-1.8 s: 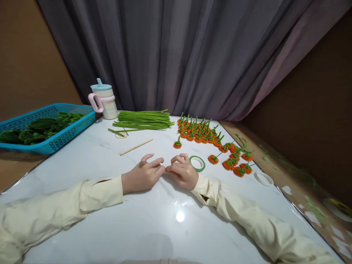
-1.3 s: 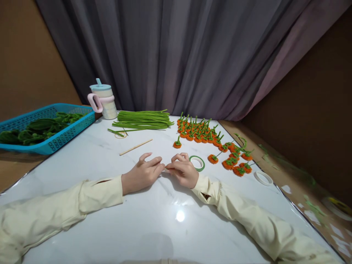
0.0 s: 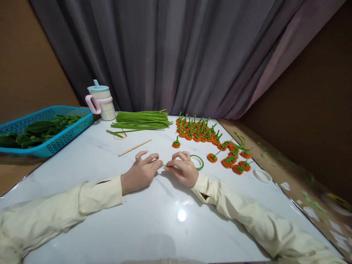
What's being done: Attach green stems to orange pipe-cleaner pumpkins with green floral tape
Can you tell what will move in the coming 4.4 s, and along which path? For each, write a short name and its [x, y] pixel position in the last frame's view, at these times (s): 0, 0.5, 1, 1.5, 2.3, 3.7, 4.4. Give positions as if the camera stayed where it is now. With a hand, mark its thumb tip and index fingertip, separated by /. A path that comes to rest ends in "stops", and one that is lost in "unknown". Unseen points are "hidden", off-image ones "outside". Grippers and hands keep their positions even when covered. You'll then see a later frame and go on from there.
left hand: [155, 164]/[161, 167] [157, 166]/[161, 170] [159, 170]/[159, 176] [160, 170]/[159, 178] [157, 169]/[162, 172] [159, 171]/[161, 174] [160, 172]/[157, 178]
right hand: [166, 166]/[167, 167] [166, 168]/[165, 170] [171, 175]/[167, 176] [171, 177]/[166, 178] [167, 169]/[163, 167] [168, 170]/[167, 172] [167, 173]/[167, 177]

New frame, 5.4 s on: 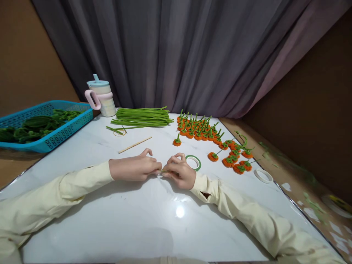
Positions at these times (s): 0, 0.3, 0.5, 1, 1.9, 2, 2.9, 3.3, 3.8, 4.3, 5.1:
orange pipe-cleaner pumpkin with stem: hidden hidden [140, 180] [145, 175] [148, 173] [148, 173] [155, 176] [163, 165] [169, 171] [169, 173] [169, 176]
left hand: [156, 170]/[153, 177] [162, 182]/[157, 188] [165, 182]/[162, 188] [171, 179]/[167, 186] [172, 189]/[164, 197] [172, 187]/[165, 195] [168, 170]/[174, 180] [175, 158]/[185, 154] [174, 157]/[178, 155] [165, 159]/[161, 164] [172, 145]/[153, 163]
right hand: [163, 174]/[162, 173] [163, 186]/[163, 185] [166, 186]/[164, 185] [170, 183]/[167, 183] [174, 190]/[171, 197] [174, 190]/[170, 196] [175, 191]/[170, 194] [168, 166]/[156, 162] [170, 169]/[160, 169] [169, 173]/[160, 171] [170, 177]/[160, 174]

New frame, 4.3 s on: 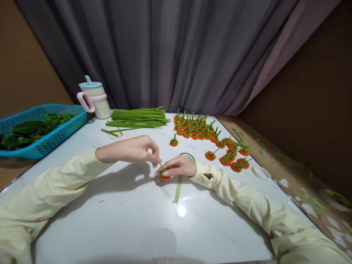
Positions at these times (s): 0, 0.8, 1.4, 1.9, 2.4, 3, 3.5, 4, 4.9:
orange pipe-cleaner pumpkin with stem: [165, 175] [165, 177] [165, 177] [164, 177] [166, 177] [163, 168] [163, 163] [164, 162] [171, 159]
left hand: [160, 161]/[156, 166] [166, 146]/[147, 165] [163, 164]/[154, 171] [165, 168]/[148, 169] unknown
right hand: [165, 175]/[156, 173] [166, 179]/[156, 176] [166, 179]/[156, 176] [169, 185]/[156, 176] [166, 187]/[158, 178] [161, 178]/[157, 166] [165, 169]/[160, 159] [164, 169]/[162, 158] [225, 178]/[224, 155]

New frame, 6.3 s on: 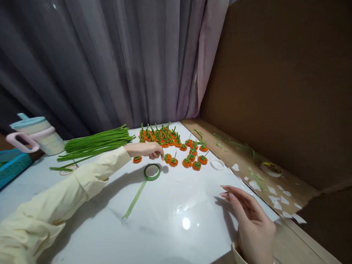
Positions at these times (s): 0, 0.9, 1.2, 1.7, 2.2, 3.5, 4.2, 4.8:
orange pipe-cleaner pumpkin with stem: [168, 158] [170, 145] [173, 152] [184, 153] stops
left hand: [166, 154]/[162, 161] [166, 146]/[164, 150] [172, 148]/[169, 148] [182, 156]/[177, 153] [173, 126]/[166, 130] [93, 242]/[110, 227] [105, 210]/[106, 225] [98, 206]/[104, 213]
right hand: [230, 195]/[229, 190] [231, 195]/[231, 190] [231, 195]/[231, 190] [231, 197]/[230, 191] [232, 194]/[232, 189] [122, 208]/[124, 208] [112, 214]/[107, 210] [142, 184]/[135, 183]

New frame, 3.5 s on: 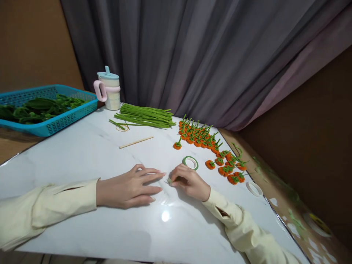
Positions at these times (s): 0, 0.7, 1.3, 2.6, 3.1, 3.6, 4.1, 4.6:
orange pipe-cleaner pumpkin with stem: [177, 145] [177, 145] [177, 145] [177, 145] [177, 145] [176, 143] [153, 157] [158, 161]
left hand: [152, 198]/[161, 194] [161, 178]/[158, 190] [155, 172]/[156, 179] [164, 170]/[166, 171] [164, 159]/[166, 159] [182, 149]/[180, 146] [165, 165]/[161, 164] [164, 156]/[162, 160]
right hand: [170, 183]/[172, 184] [166, 184]/[162, 179] [188, 172]/[181, 167] [178, 179]/[177, 168] [167, 170]/[168, 170] [169, 168]/[168, 168] stops

